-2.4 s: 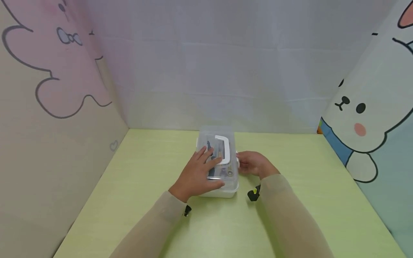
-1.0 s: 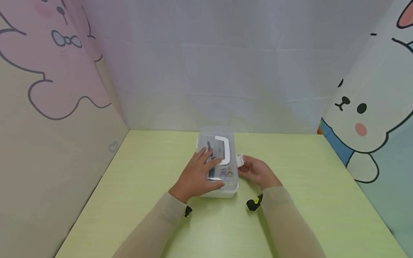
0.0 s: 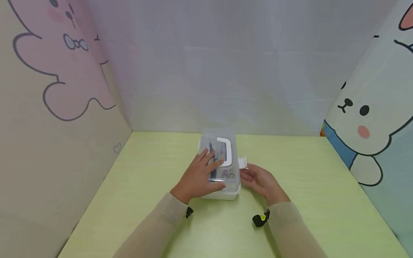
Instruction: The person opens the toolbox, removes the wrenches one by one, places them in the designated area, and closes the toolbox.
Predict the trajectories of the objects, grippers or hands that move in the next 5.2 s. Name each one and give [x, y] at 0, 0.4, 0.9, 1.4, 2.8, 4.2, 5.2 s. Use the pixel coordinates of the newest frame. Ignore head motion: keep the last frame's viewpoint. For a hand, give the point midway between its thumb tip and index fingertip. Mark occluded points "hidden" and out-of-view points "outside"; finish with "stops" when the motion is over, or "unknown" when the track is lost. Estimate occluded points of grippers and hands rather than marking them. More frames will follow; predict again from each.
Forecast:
right hand: [244, 165] [241, 177] [234, 182] [235, 182] stops

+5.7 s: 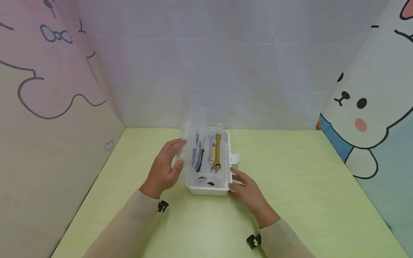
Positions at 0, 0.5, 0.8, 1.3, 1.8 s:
white toolbox with clear lid: [206, 158] [202, 158] [201, 158] [197, 158] [194, 158]
left hand: [184, 151] [168, 150] [162, 151] [148, 153] [144, 156]

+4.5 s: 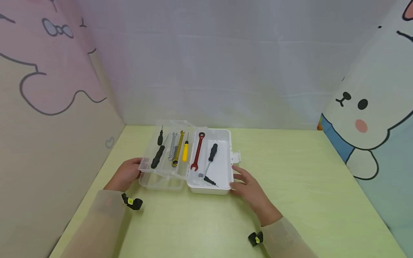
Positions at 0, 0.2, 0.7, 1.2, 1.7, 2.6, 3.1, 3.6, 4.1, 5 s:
right hand: [230, 175] [231, 174] [229, 173] [215, 158] [200, 149] [196, 154] [193, 159] [192, 153] [190, 159] [205, 157]

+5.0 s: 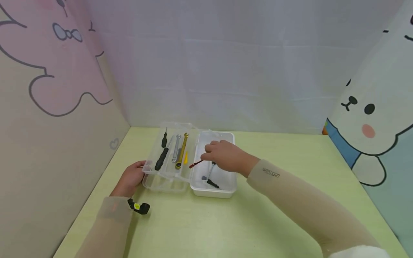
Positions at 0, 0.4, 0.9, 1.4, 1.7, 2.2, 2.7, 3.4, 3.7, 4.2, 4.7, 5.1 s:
red combination wrench: [206, 158] [230, 153] [254, 152] [256, 161] [252, 165] [248, 166] stops
right hand: [208, 160] [227, 156] [249, 150] [252, 155] [249, 159] [245, 162] [246, 162] [249, 162] [249, 160] [253, 151] [238, 140] [212, 136]

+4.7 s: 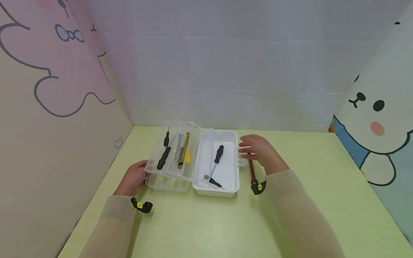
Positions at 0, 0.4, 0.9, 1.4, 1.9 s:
right hand: [240, 139] [214, 135] [189, 138] [179, 145] [179, 147]

